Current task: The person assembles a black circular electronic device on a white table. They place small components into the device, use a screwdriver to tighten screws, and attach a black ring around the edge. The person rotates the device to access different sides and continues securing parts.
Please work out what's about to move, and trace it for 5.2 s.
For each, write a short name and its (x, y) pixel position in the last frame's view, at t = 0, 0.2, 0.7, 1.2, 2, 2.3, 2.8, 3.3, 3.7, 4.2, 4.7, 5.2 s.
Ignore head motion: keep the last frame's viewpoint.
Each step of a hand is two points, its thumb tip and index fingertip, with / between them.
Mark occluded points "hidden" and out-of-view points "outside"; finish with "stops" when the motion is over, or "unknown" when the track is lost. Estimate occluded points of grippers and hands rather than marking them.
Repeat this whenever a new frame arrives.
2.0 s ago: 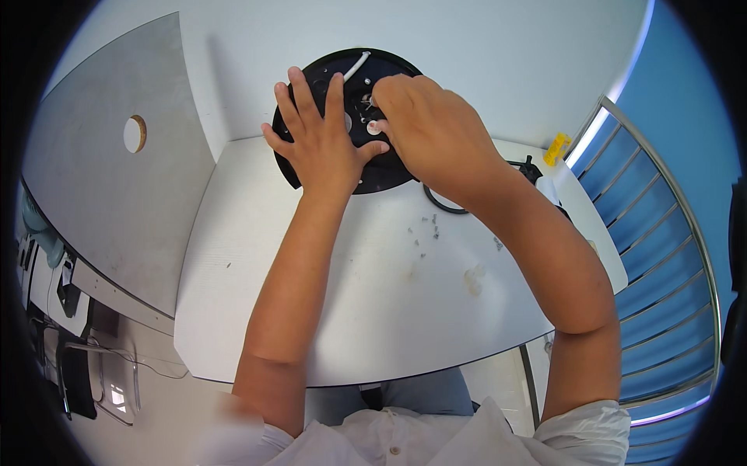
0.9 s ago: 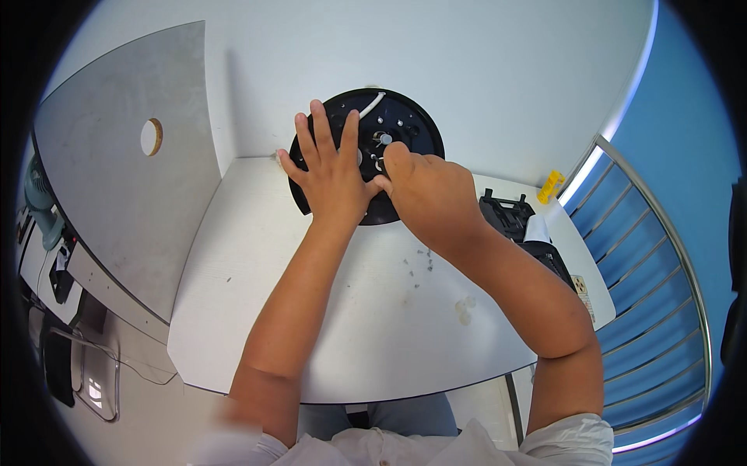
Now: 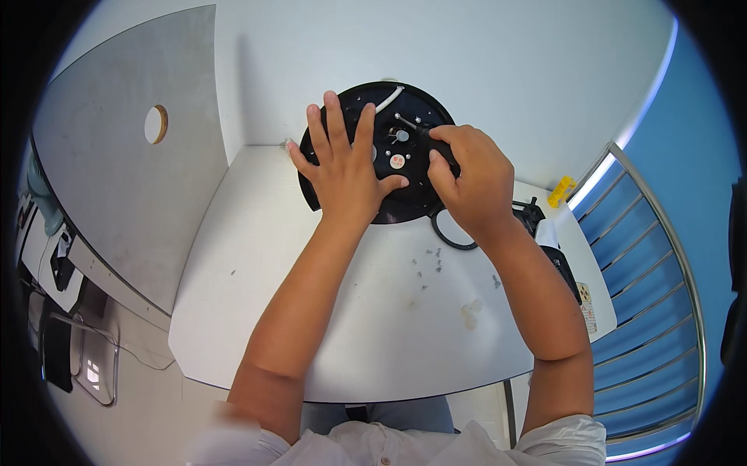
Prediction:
black-handled screwdriver: (434, 142) (434, 142) (434, 142) (434, 108) (431, 151) (448, 134) (445, 128) (444, 127) (437, 120) (432, 118) (446, 116) (440, 109)
right hand: (440, 154)/(437, 137) (438, 149)/(436, 136) (434, 151)/(434, 137) (424, 113)/(438, 107) (424, 162)/(432, 154) (446, 139)/(447, 128) (444, 132)/(443, 121) (440, 131)/(441, 122) (430, 123)/(434, 114) (429, 129)/(434, 111) (432, 117)/(454, 112) (429, 116)/(451, 101)

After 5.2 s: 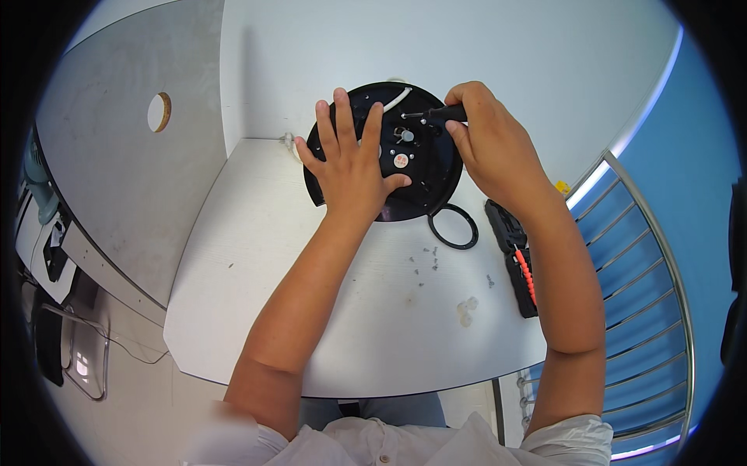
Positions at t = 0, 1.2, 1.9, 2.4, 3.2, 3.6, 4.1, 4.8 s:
black-handled screwdriver: (448, 113) (450, 122) (441, 118) (453, 126) (452, 119) (441, 113) (458, 120) (472, 139)
right hand: (437, 119)/(459, 106) (438, 130)/(468, 117) (436, 106)/(454, 105) (456, 138)/(468, 122) (443, 134)/(468, 117) (431, 118)/(461, 114) (456, 123)/(477, 121) (479, 148)/(478, 133)

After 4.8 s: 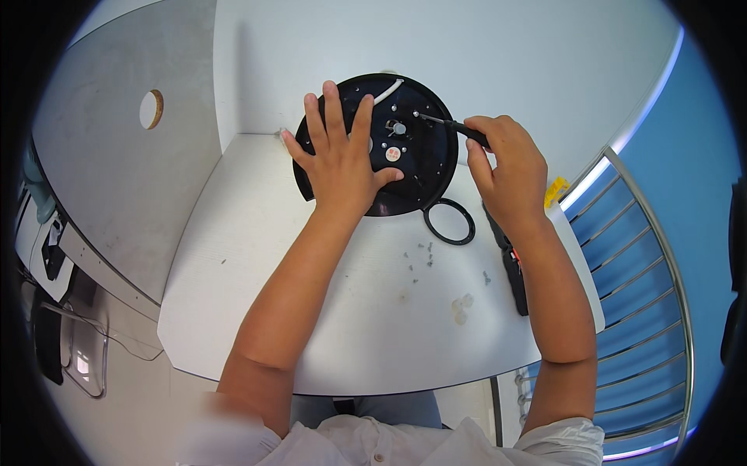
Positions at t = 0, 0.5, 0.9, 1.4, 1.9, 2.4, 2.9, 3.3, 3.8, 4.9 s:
black-handled screwdriver: (467, 132) (467, 131) (467, 129) (464, 130) (465, 124) (466, 118) (457, 115) (454, 113) (450, 111) (458, 123)
right hand: (474, 141)/(472, 125) (471, 139)/(467, 123) (469, 139)/(467, 125) (464, 141)/(461, 126) (457, 138)/(477, 131) (455, 121)/(476, 105) (454, 123)/(482, 115) (449, 125)/(472, 109) (441, 116)/(468, 105) (449, 129)/(469, 114)

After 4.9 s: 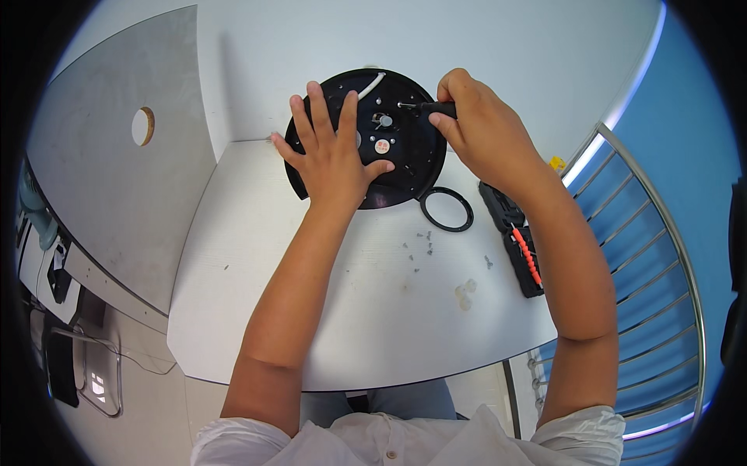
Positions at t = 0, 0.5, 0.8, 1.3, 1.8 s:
black-handled screwdriver: (440, 110) (433, 106) (426, 107) (502, 122) (532, 220)
right hand: (431, 116)/(450, 99) (432, 112)/(451, 104) (426, 117)/(451, 111) (491, 128)/(507, 126) (523, 216)/(526, 210)

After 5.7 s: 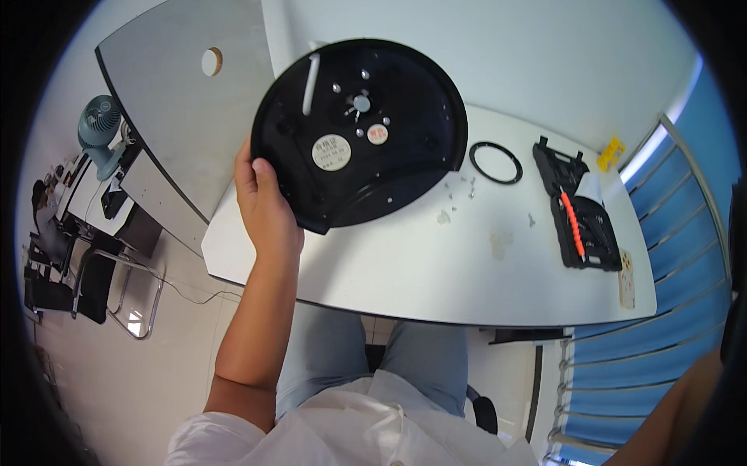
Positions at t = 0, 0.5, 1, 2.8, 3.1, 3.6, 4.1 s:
black round fan base: (358, 133) (368, 141) (370, 141) (337, 99) (333, 101) (331, 98) (332, 93)
black-handled screwdriver: hidden hidden hidden (430, 157) (439, 127) (453, 112) (450, 117)
small translucent white plastic piece: (444, 217) (444, 217) (444, 217) (383, 135) (383, 103) (436, 72) (444, 83)
left hand: (253, 155)/(261, 130) (234, 161)/(255, 139) (263, 157)/(272, 126) (255, 115)/(256, 89) (250, 119)/(254, 93) (243, 115)/(249, 95) (231, 125)/(247, 88)

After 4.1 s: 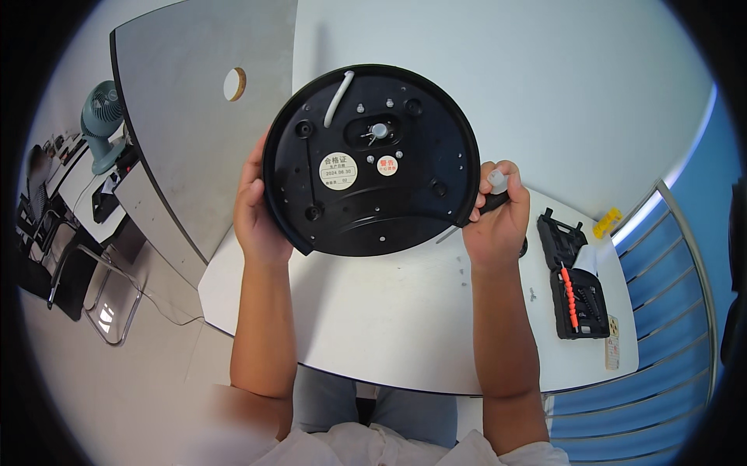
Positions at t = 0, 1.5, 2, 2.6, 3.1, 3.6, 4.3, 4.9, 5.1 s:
black round fan base: (371, 161) (367, 165) (377, 172) (380, 176) (383, 182) (378, 186) (376, 181) stops
black-handled screwdriver: (486, 206) (488, 217) (505, 208) (509, 212) (512, 218) (506, 229) (506, 220) (499, 218) (499, 218)
small translucent white plastic piece: (497, 182) (489, 205) (495, 217) (497, 225) (502, 232) (493, 247) (490, 239) stops
left hand: (254, 175)/(274, 130) (241, 182)/(282, 148) (245, 185)/(294, 148) (248, 186)/(298, 147) (253, 188)/(299, 144) (253, 183)/(297, 151) (257, 179)/(294, 149) (247, 179)/(288, 148) unknown
right hand: (512, 174)/(501, 174) (501, 194)/(492, 194) (509, 210)/(500, 205) (510, 219)/(503, 212) (512, 234)/(507, 222) (502, 250)/(498, 237) (501, 239)/(498, 227) (495, 237)/(493, 224) (494, 237)/(492, 223)

